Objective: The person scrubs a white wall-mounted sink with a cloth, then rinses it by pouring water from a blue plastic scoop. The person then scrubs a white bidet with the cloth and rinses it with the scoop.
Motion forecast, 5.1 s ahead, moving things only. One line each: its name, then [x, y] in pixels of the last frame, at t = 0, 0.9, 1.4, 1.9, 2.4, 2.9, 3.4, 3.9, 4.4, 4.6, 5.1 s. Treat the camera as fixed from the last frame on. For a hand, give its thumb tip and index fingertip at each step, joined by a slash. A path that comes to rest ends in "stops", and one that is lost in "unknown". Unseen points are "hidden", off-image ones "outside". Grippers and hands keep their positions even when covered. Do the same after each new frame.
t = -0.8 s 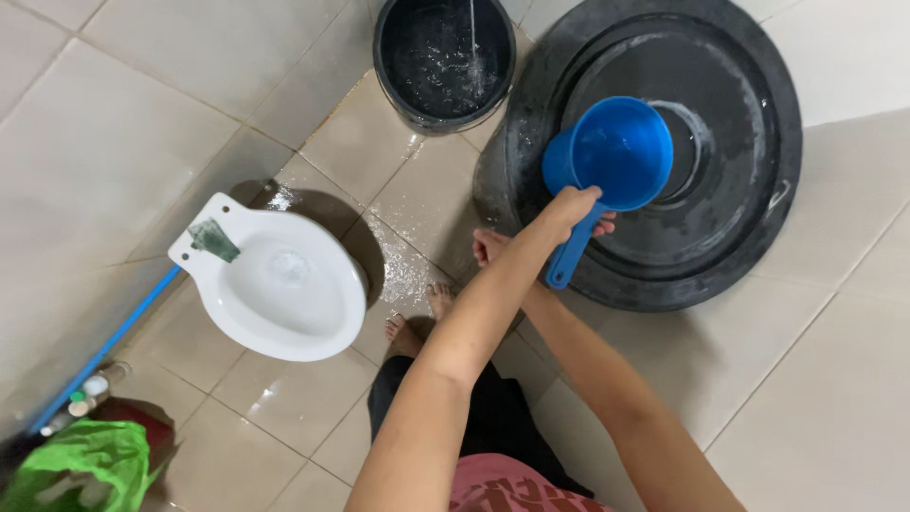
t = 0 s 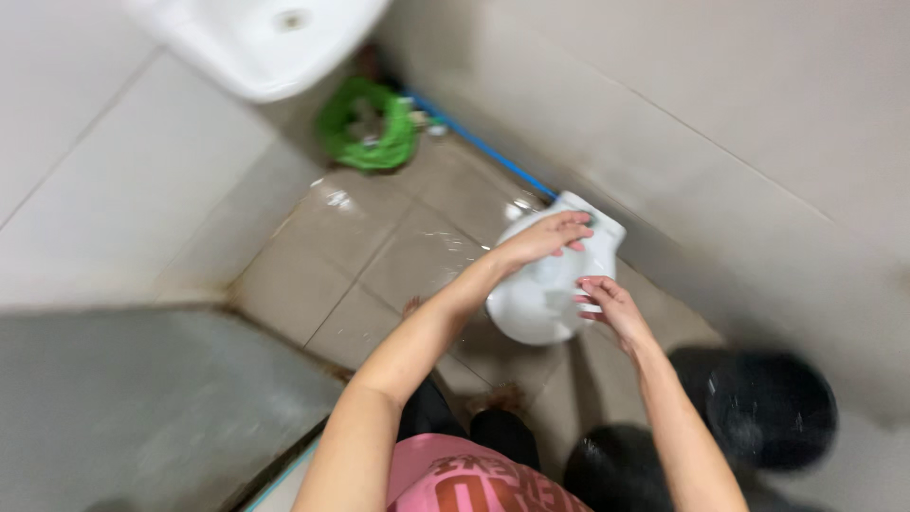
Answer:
green scouring cloth: [590, 220] [590, 220] [590, 220] [590, 220] [590, 220] [590, 220] [590, 220] [573, 221] [565, 250] stops
pink and white detergent sachet: hidden hidden hidden outside [349, 133] [481, 209] [513, 212] [532, 215] [542, 223] [543, 226] [549, 231]
left hand: [578, 234]/[583, 224] [227, 97]/[220, 81] [156, 52]/[154, 35] [134, 6]/outside [351, 161]/[361, 158] [473, 226]/[476, 220] [508, 217]/[505, 211] [513, 217]/[518, 211] [510, 222]/[523, 211] [512, 224]/[525, 213] [520, 226]/[529, 221]
right hand: [585, 293]/[581, 288] outside unknown

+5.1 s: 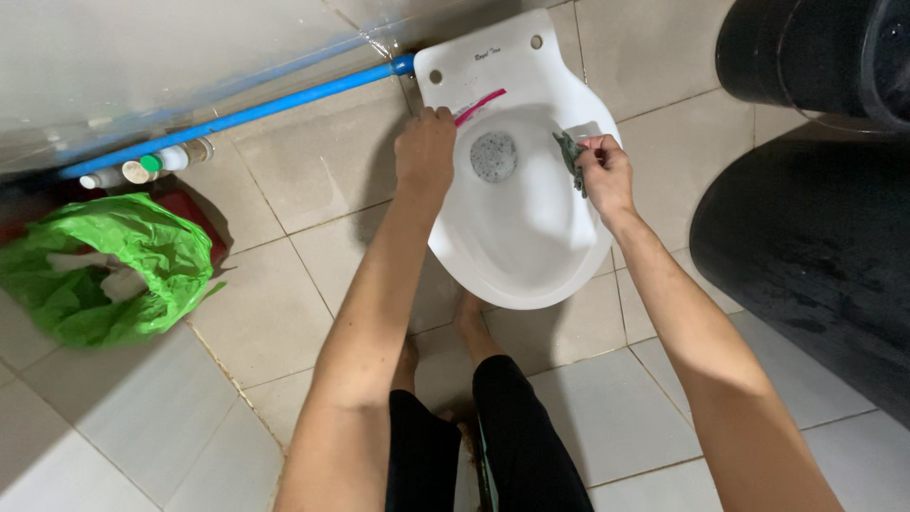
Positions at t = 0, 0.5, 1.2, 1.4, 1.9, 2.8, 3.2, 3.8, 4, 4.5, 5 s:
green scouring cloth: [572, 159] [567, 162] [588, 237] [539, 260] [249, 307] outside outside [439, 334] [516, 282] [534, 179] [373, 98]
pink and white detergent sachet: [478, 108] [429, 145] [492, 236] [430, 338] outside hidden hidden hidden hidden hidden hidden
left hand: [432, 147]/[435, 124] [415, 169]/[408, 160] [500, 276]/[484, 239] [450, 371]/[443, 330] outside unknown
right hand: [584, 154]/[579, 149] [584, 158]/[578, 149] [618, 227]/[581, 196] [587, 236]/[535, 223] [249, 277]/[213, 275] outside outside [453, 307]/[434, 289] [530, 266]/[518, 252] [531, 182]/[540, 174] [376, 119]/[394, 77]

